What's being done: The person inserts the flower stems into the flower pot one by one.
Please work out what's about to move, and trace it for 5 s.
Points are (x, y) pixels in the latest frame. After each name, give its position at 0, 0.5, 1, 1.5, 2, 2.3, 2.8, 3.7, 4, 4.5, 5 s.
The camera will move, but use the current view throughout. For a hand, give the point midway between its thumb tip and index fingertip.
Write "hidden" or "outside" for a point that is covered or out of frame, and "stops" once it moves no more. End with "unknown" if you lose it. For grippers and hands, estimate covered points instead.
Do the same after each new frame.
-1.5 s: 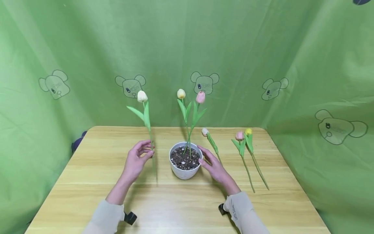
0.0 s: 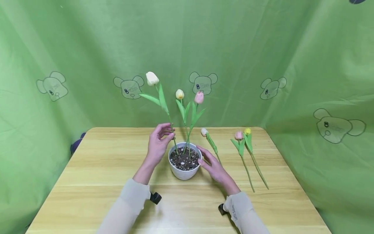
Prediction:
white tulip: (168, 114) (171, 118) (174, 120) (176, 122) (176, 124) (175, 124) (177, 124) (171, 123) (171, 123) (174, 125) (174, 125)
left hand: (183, 129) (184, 133) (186, 136) (186, 138) (186, 140) (186, 141) (187, 139) (184, 136) (184, 137) (185, 139) (186, 140)

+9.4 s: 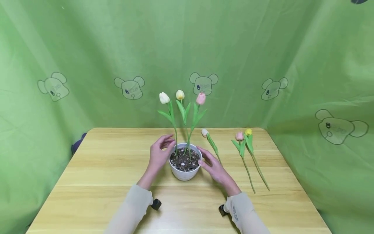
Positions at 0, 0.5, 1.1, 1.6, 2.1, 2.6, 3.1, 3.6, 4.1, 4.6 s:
left hand: (184, 138) (180, 149) (184, 157) stops

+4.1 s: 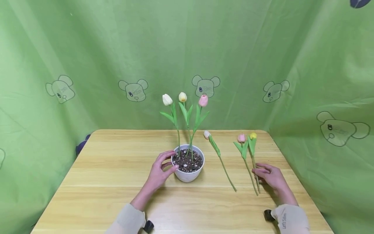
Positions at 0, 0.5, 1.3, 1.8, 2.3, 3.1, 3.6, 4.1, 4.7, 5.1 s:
yellow tulip: (253, 158) (252, 156) (244, 144) (237, 134) (222, 131) (203, 129) (191, 132) (186, 131) (182, 132) (177, 133)
right hand: (263, 166) (260, 162) (247, 152) (236, 145) (223, 142) (207, 140) (196, 143) (192, 144) (188, 146) (185, 152)

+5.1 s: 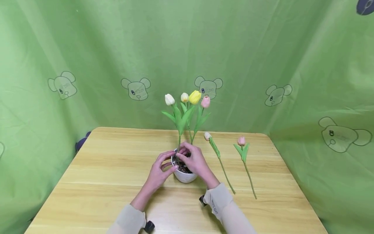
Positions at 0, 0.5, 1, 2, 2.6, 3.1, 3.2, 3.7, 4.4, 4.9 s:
right hand: (186, 152) (185, 155) (186, 157) (186, 152) (190, 151) (188, 154) (188, 154) (188, 153) (195, 149) (230, 152)

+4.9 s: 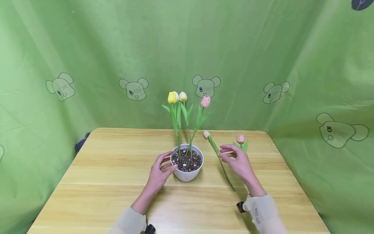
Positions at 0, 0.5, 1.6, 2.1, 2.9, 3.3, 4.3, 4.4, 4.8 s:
pink tulip: (244, 150) (244, 150) (241, 160) (243, 161) (241, 154) (240, 147) (228, 137) (224, 137) (211, 131)
right hand: (229, 150) (255, 156) (253, 168) (254, 168) (250, 161) (245, 155) (229, 146) (226, 145) (215, 142)

